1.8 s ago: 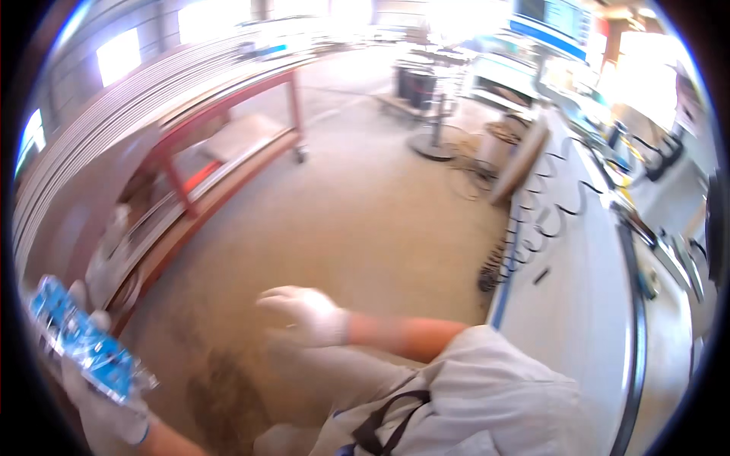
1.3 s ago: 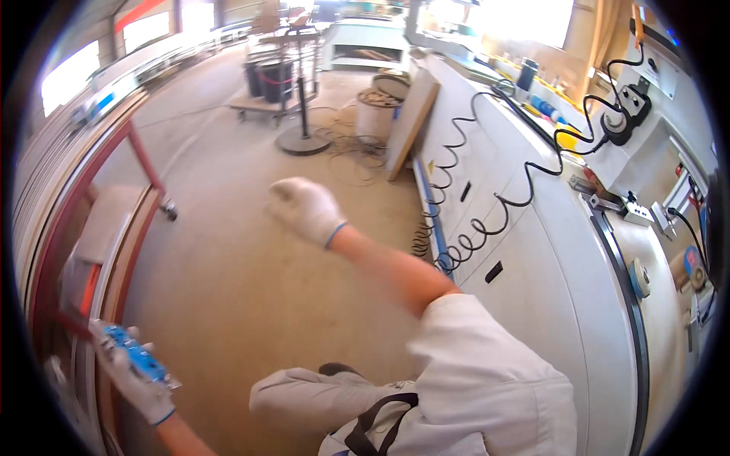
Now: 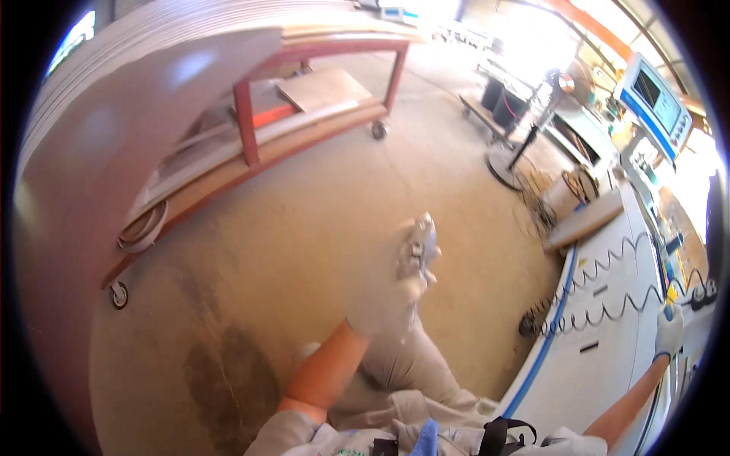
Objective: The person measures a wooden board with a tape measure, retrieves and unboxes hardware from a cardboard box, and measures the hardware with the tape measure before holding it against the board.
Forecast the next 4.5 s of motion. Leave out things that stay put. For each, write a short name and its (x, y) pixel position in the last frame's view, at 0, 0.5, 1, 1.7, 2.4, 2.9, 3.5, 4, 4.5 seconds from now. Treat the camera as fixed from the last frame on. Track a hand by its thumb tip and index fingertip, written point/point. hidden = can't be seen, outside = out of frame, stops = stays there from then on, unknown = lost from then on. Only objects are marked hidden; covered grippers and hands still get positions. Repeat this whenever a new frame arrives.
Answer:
metal door lock body in plastic wrap: (417, 249) (354, 303) (312, 439) outside hidden hidden hidden hidden hidden
blue tape measure: hidden (338, 223) (268, 395) hidden hidden hidden hidden hidden hidden
left hand: (421, 279)/(419, 224) (362, 331)/(359, 281) (334, 438)/(286, 430) outside unknown
right hand: (662, 304)/(674, 293) (334, 226)/(317, 207) (248, 404)/(242, 405) unknown

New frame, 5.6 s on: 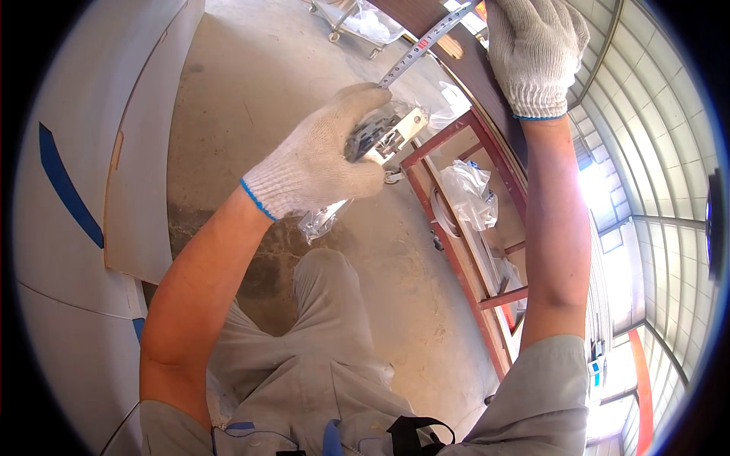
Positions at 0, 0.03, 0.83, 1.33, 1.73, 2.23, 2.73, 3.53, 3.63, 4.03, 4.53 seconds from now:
metal door lock body in plastic wrap: (379, 142) (379, 142) (485, 154) (509, 151) (519, 134) (529, 140) (531, 139) (532, 141) (533, 138) (533, 145) (529, 146)
blue tape measure: (488, 7) (488, 6) (587, 54) (581, 49) (583, 22) (589, 34) (625, 15) (622, 17) (621, 15) (604, 4) (565, 11)
left hand: (368, 154)/(382, 89) (367, 154)/(382, 89) (481, 97)/(490, 101) (480, 75)/(498, 90) (495, 88)/(490, 87) (501, 93)/(483, 86) (509, 95)/(485, 77) (504, 95)/(477, 81) (506, 91)/(478, 78) (489, 93)/(470, 91) (483, 95)/(461, 88)
right hand: (500, 2)/outside (500, 3)/outside (575, 29)/(571, 23) (562, 33)/(553, 25) (562, 9)/(555, 0) (573, 17)/(566, 9) outside outside outside outside outside

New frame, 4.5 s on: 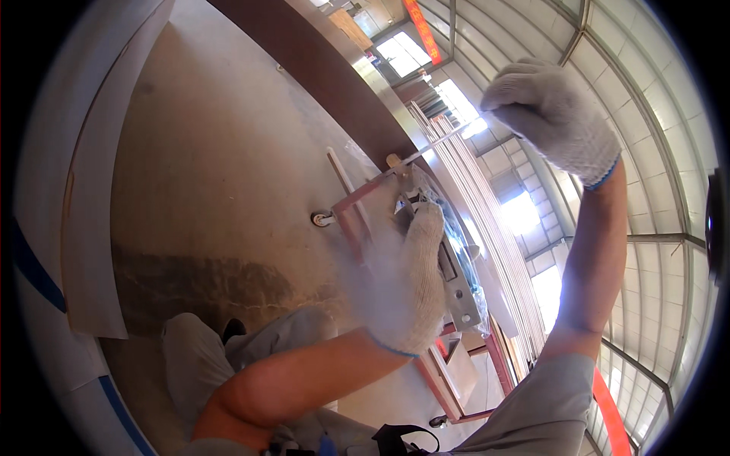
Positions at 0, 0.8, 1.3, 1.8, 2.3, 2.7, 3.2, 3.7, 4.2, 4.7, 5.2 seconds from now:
metal door lock body in plastic wrap: (453, 256) (451, 256) (452, 254) (451, 256) (453, 258) (456, 252) (462, 247) (462, 255) (462, 261) (464, 248) (465, 248)
blue tape measure: (519, 123) (495, 139) (484, 151) (482, 152) (484, 153) (487, 158) (495, 156) (490, 195) (481, 241) (500, 177) (502, 178)
left hand: (418, 217)/(398, 191) (423, 221)/(402, 193) (425, 222)/(402, 193) (430, 224)/(406, 194) (438, 229)/(412, 196) (457, 241)/(432, 200) (450, 219)/(432, 180) (449, 222)/(422, 179) (447, 226)/(427, 178) (442, 213)/(427, 178) (442, 206)/(430, 178)
right hand: (503, 106)/(493, 101) (472, 121)/(465, 116) (467, 129)/(459, 127) (467, 132)/(456, 129) (466, 134)/(456, 132) (467, 137)/(458, 133) (474, 137)/(468, 131) (463, 153)/(458, 149) (454, 195)/(441, 191) (449, 142)/(438, 139) (452, 140)/(445, 143)

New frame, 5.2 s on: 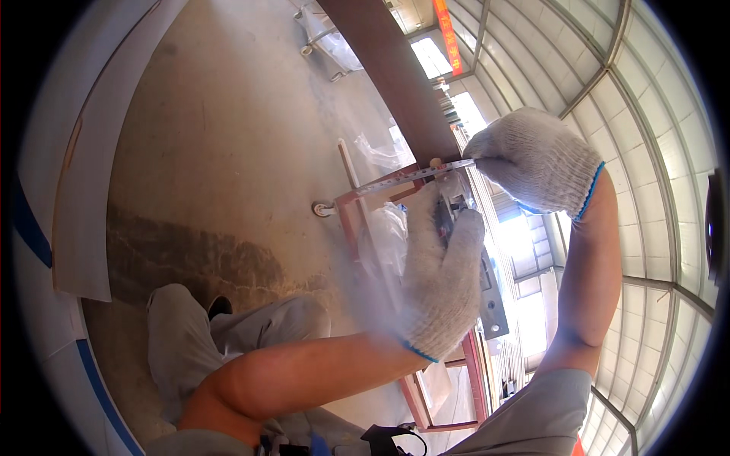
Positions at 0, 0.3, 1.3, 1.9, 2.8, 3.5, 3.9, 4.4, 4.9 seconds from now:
metal door lock body in plastic wrap: (485, 260) (484, 260) (483, 258) (478, 258) (366, 274) (314, 261) (316, 253) (353, 124) (383, 124)
blue tape measure: (527, 199) (528, 198) (510, 203) (505, 203) (411, 343) (338, 347) (393, 324) (461, 279) (478, 300)
left hand: (472, 217)/(461, 187) (471, 214)/(457, 182) (470, 212)/(452, 179) (475, 224)/(455, 183) (368, 279)/(349, 212) (329, 272)/(360, 177) (313, 292)/(355, 193) (366, 150)/(399, 101) (421, 159)/(416, 111)
right hand: (487, 155)/(478, 156) (488, 154)/(479, 155) (482, 165)/(486, 161) (481, 168)/(483, 162) (410, 307)/(396, 302) (341, 306)/(323, 299) (394, 278)/(385, 261) (501, 240)/(493, 225) (525, 273)/(518, 251)

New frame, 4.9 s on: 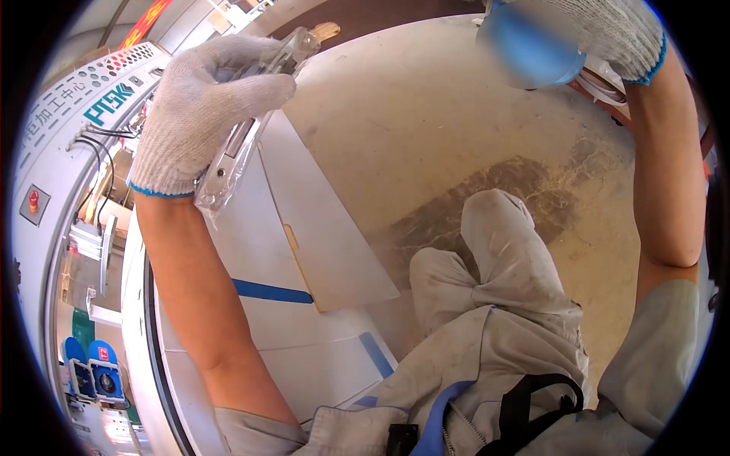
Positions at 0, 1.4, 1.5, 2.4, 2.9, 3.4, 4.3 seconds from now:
blue tape measure: (534, 46) (353, 144) (344, 145) (352, 154) (389, 203) (413, 205) (373, 163)
left hand: (282, 81)/(274, 56) (283, 100)/(288, 56) (280, 101)/(284, 58) (284, 94)/(291, 55) (286, 97)/(289, 56) (282, 94)/(285, 52) (280, 93)/(284, 52)
right hand: outside (342, 81)/(337, 78) (332, 82)/(330, 82) (358, 89)/(356, 89) (388, 148)/(386, 161) (415, 162)/(409, 161) (376, 96)/(369, 76)

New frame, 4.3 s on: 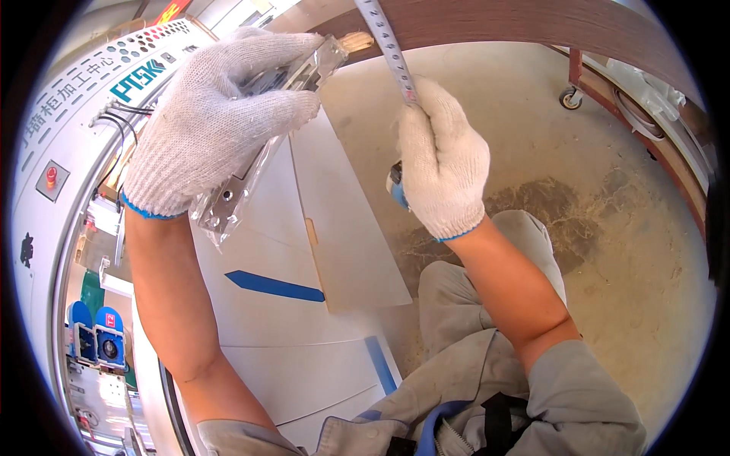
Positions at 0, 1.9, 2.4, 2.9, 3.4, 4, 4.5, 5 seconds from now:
blue tape measure: (399, 186) (464, 273) (463, 285) (424, 222) (379, 177) (381, 185) (387, 187) (386, 189)
right hand: (412, 112)/(407, 87) (456, 261)/(452, 254) (455, 257)/(450, 250) (427, 157)/(415, 149) (376, 94)/(371, 71) (384, 104)/(373, 64) stops

